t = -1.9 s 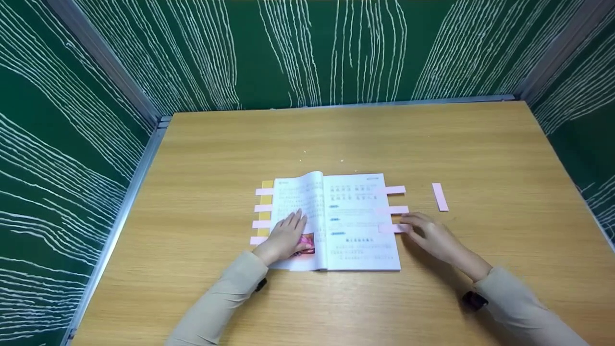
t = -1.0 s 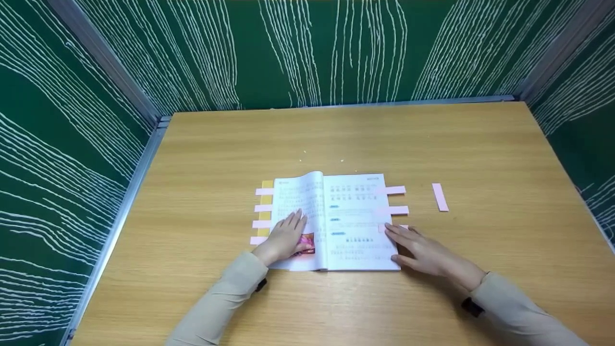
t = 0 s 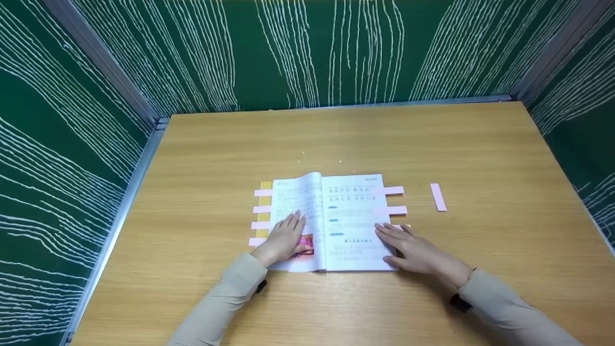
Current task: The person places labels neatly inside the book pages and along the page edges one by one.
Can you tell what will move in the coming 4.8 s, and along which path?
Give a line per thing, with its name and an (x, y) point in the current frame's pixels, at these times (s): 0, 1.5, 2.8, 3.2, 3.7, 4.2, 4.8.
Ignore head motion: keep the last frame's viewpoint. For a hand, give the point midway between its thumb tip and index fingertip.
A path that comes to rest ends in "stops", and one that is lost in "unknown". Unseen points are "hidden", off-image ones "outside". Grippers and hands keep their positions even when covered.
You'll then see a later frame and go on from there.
right hand: (392, 241) (392, 241) (418, 216) (431, 208) (443, 202) (450, 199) (450, 201)

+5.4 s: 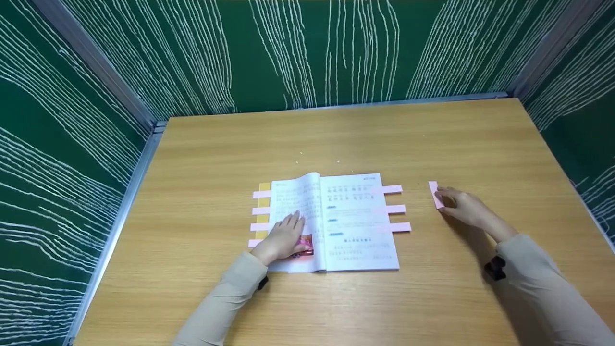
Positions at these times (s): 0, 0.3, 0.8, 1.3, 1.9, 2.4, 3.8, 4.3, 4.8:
pink sticky label: (436, 194) (436, 194) (436, 193) (437, 190) (437, 188) (439, 187) (443, 183) (445, 182) (448, 179)
right hand: (450, 199) (450, 199) (451, 193) (452, 186) (455, 182) (456, 180) (466, 177) (469, 177) (473, 174)

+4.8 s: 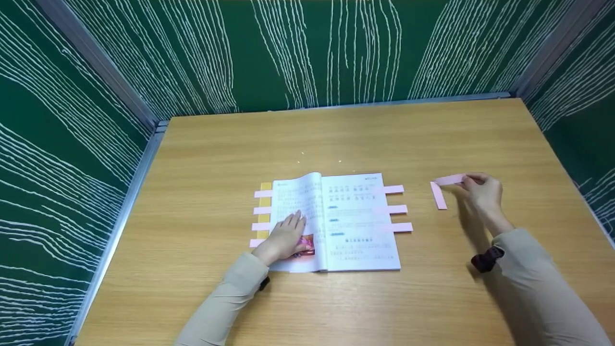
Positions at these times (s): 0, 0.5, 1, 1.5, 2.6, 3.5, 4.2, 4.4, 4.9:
pink sticky label: (450, 180) (449, 180) (442, 182) (435, 185) (420, 202) (407, 216) (403, 223) (402, 226) (399, 238)
right hand: (476, 175) (475, 175) (467, 176) (461, 181) (448, 197) (434, 215) (432, 219) (429, 221) (425, 231)

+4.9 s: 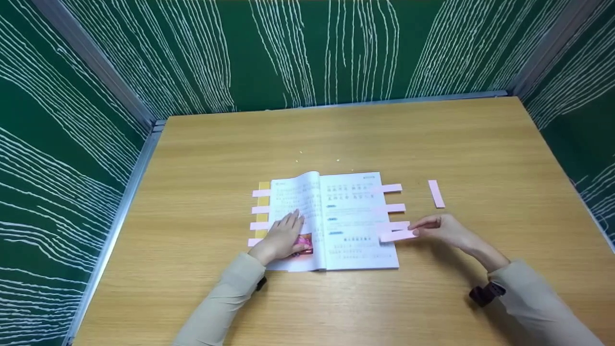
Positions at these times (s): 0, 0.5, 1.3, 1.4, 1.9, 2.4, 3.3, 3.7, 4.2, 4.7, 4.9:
right hand: (424, 229) (422, 235) (422, 237) (422, 237) (424, 232) (423, 229) (401, 254) (400, 257) (396, 258) stops

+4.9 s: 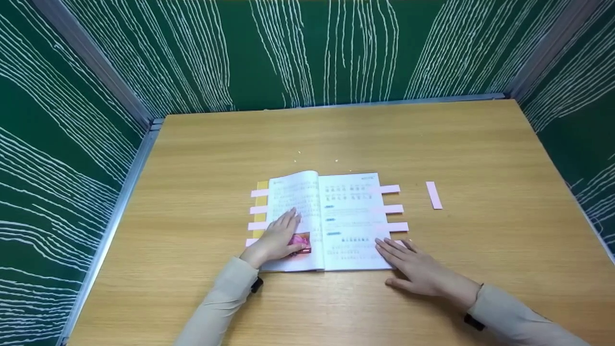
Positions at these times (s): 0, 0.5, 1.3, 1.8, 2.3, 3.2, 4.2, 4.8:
right hand: (392, 260) (395, 261) (395, 248) (391, 234) (367, 222) (371, 220) (399, 225) (405, 232)

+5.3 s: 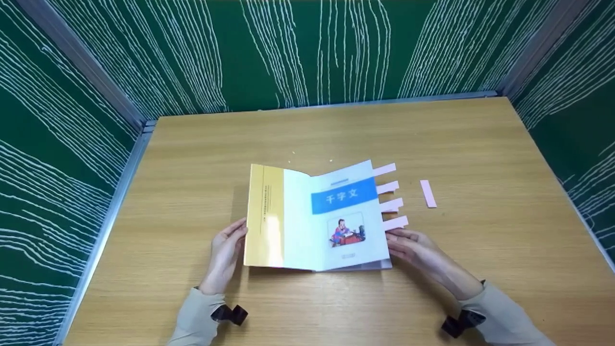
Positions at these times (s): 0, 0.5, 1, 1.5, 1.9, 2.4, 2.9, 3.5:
paperback book with colorful cover: (322, 217) (328, 215) (346, 217) (345, 213) (347, 214) (348, 214) stops
left hand: (259, 222) (281, 214) (318, 216) (350, 229) (361, 240) (368, 247) (369, 252) (368, 255)
right hand: (402, 233) (401, 235) (402, 237) (406, 238) (406, 238) (406, 240) (406, 243) (405, 250)

